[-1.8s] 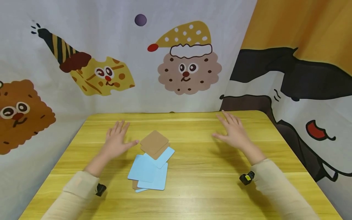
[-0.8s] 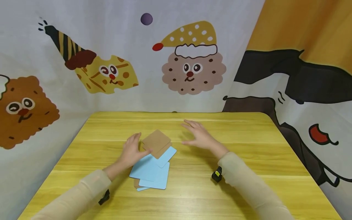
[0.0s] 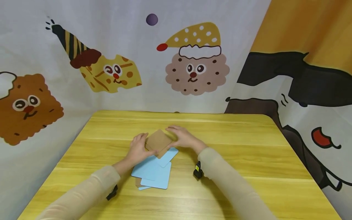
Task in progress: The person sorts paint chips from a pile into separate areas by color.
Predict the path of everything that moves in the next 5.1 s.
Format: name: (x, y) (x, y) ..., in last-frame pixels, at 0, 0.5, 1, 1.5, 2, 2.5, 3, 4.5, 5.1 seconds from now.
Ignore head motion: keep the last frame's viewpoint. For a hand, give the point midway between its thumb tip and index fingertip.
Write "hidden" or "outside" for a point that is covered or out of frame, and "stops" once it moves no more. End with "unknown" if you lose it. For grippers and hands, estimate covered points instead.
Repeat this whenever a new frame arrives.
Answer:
brown square paint chip: (158, 141) (159, 141) (158, 141) (158, 141) (159, 142) (162, 143) (168, 144) (202, 144) (205, 143)
left hand: (153, 143) (155, 143) (154, 144) (155, 144) (155, 144) (158, 145) (163, 146) (197, 146) unknown
right hand: (167, 138) (162, 139) (161, 140) (160, 141) (160, 141) (165, 142) (172, 143) (207, 145) (209, 143)

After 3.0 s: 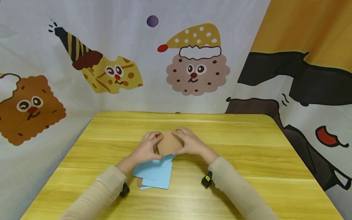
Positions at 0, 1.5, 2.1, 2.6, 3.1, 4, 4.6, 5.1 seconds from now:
brown square paint chip: (169, 144) (203, 144) (205, 142) stops
left hand: (164, 146) (198, 146) unknown
right hand: (173, 143) (208, 145) stops

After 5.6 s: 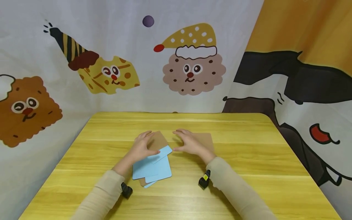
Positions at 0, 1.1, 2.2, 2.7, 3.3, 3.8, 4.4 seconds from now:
brown square paint chip: (157, 141) (155, 143) (155, 143) (156, 143) (158, 144) (166, 146) (183, 153)
left hand: (157, 142) (151, 145) (151, 145) (151, 145) (153, 145) (161, 147) (178, 155)
right hand: (173, 141) (161, 142) (159, 143) unknown

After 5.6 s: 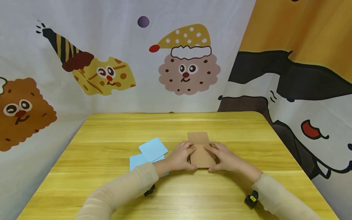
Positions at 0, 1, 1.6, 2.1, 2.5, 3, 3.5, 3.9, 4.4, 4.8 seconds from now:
brown square paint chip: (202, 156) (200, 141) stops
light blue square paint chip: (153, 150) (153, 150) (153, 150) (153, 150) (153, 150) (153, 150) (153, 150) (153, 150) (146, 153) (147, 153)
left hand: (198, 157) (196, 141) (195, 141) (193, 140) (181, 136) (163, 141) (150, 146) (142, 152) (137, 155) (138, 155)
right hand: (207, 158) (204, 142) (204, 142) (203, 141) (195, 143) (178, 145) (165, 146) unknown

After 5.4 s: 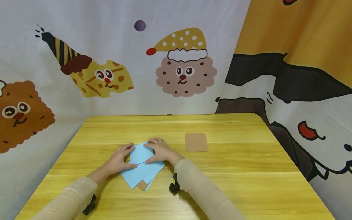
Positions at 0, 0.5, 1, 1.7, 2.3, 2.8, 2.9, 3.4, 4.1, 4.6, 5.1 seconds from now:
light blue square paint chip: (141, 154) (141, 154) (142, 155) (143, 155) (150, 154) (162, 155) (164, 155) (177, 158) (194, 164) (200, 166) (201, 167)
left hand: (137, 157) (137, 157) (139, 158) (140, 157) (147, 155) (158, 156) (160, 156) (174, 159) (191, 165) (196, 167) (197, 168)
right hand: (144, 154) (145, 154) (145, 155) (146, 155) (154, 154) (166, 155) (169, 156) (182, 159) (198, 165) (204, 167) (205, 168)

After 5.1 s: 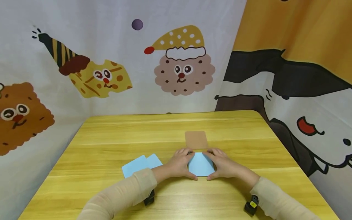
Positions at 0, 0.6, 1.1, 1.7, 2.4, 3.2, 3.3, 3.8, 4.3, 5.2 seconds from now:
light blue square paint chip: (135, 166) (135, 166) (135, 166) (135, 166) (135, 166) (140, 172) (139, 172) (137, 172) (141, 170) (143, 166)
left hand: (198, 166) (196, 165) (190, 160) (172, 157) (152, 169) (145, 173) (144, 172) (136, 173) (136, 173) (142, 168)
right hand: (205, 165) (205, 165) (203, 162) (189, 160) (170, 165) unknown

